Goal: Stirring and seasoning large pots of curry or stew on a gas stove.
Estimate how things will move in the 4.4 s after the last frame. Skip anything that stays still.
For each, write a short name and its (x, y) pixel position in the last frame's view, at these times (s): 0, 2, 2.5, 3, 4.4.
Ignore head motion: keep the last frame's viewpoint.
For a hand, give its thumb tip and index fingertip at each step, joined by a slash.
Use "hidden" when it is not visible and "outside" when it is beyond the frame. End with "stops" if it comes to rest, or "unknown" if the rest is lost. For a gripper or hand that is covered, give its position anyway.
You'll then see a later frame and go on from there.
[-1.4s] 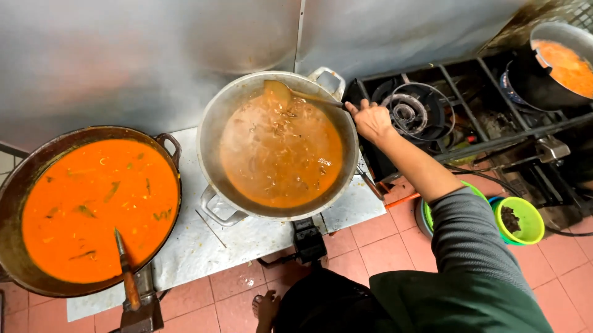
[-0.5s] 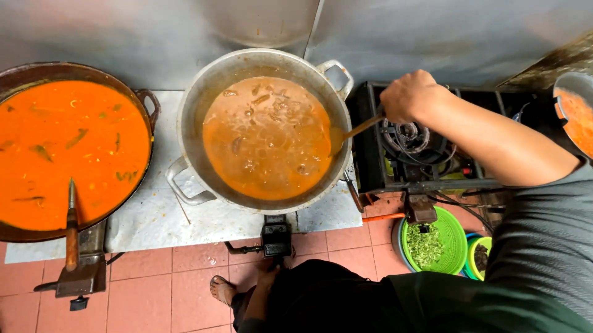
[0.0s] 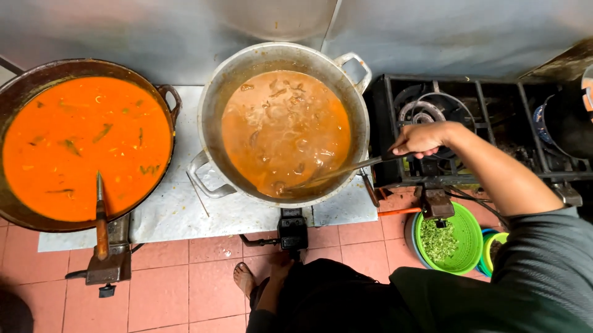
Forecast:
long metal spatula with black handle: (343, 171) (369, 114) (325, 71) (354, 59) (273, 159)
right hand: (395, 152)/(389, 154) (386, 135)/(394, 136) (375, 103)/(365, 86) (374, 72)/(374, 64) (314, 185)/(306, 173)

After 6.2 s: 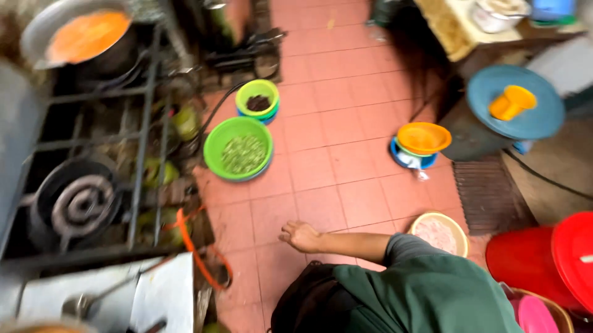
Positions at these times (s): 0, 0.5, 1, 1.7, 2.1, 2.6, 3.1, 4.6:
red checked cloth: hidden hidden outside outside outside outside outside (403, 279)
right hand: (286, 240)/(278, 235) (353, 161)/(347, 154) (414, 146)/(412, 145) (450, 32)/(449, 32) (458, 62)/(457, 65) (456, 44)/(457, 48) (521, 54)/(547, 55) (424, 222)/(418, 237)

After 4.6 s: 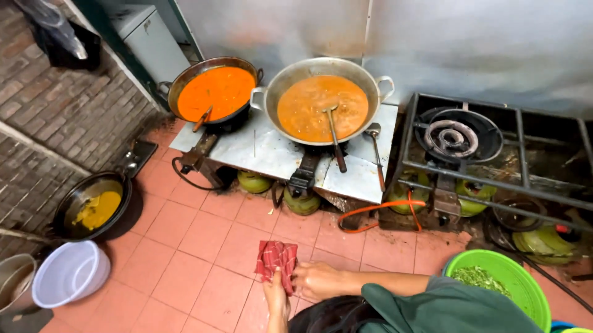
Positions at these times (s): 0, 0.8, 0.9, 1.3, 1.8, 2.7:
long metal spatula with black handle: (335, 135) (326, 115) (329, 118) (329, 109) (328, 100) (327, 71)
red checked cloth: (276, 263) (255, 119) (259, 120) (262, 127) (264, 142) (265, 139)
left hand: (277, 266)/(275, 259) (250, 111)/(250, 110) (257, 109)/(256, 109) (261, 115)/(254, 118) (261, 129)/(257, 132) (262, 130)/(257, 132)
right hand: (305, 290)/(296, 278) (344, 170)/(356, 156) (349, 172)/(359, 156) (351, 158)/(361, 148) (359, 142)/(365, 137) (369, 100)/(374, 95)

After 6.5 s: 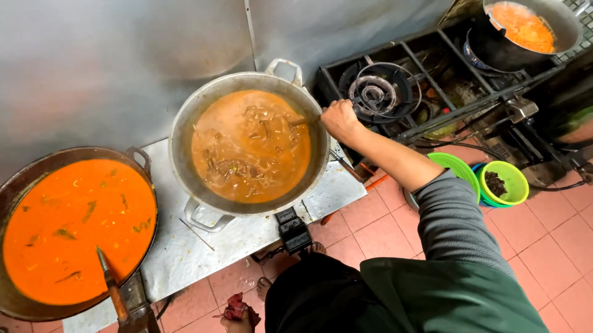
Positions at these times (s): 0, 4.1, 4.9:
long metal spatula with black handle: (308, 120) (325, 65) (343, 100)
red checked cloth: (239, 309) (253, 294) (263, 302)
left hand: (248, 300)/(231, 307) (259, 288)/(244, 296) (272, 297)/(254, 318)
right hand: (332, 118)/(334, 116) (343, 50)/(344, 47) (352, 59)/(357, 53)

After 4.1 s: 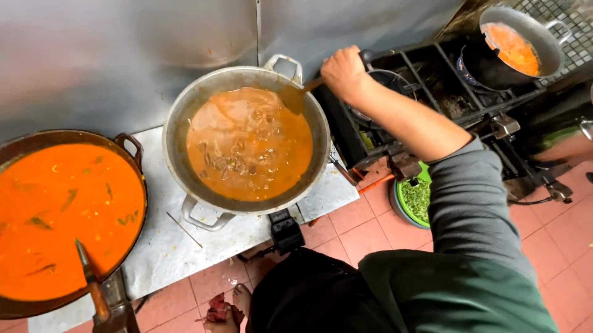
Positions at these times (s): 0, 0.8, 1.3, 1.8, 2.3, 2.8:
long metal spatula with black handle: (313, 84) (329, 120) (280, 177) (233, 169) (259, 147) (336, 164)
red checked cloth: (222, 310) (233, 318) (222, 322) (213, 310) (196, 330) (189, 317)
left hand: (230, 304)/(213, 311) (242, 313)/outside (234, 315)/outside (222, 305)/(196, 315) (203, 321)/(181, 325) (199, 314)/(178, 325)
right hand: (332, 71)/(333, 68) (341, 80)/(345, 75) (327, 152)/(320, 155) (264, 191)/(261, 190) (280, 179)/(280, 177) (367, 174)/(368, 168)

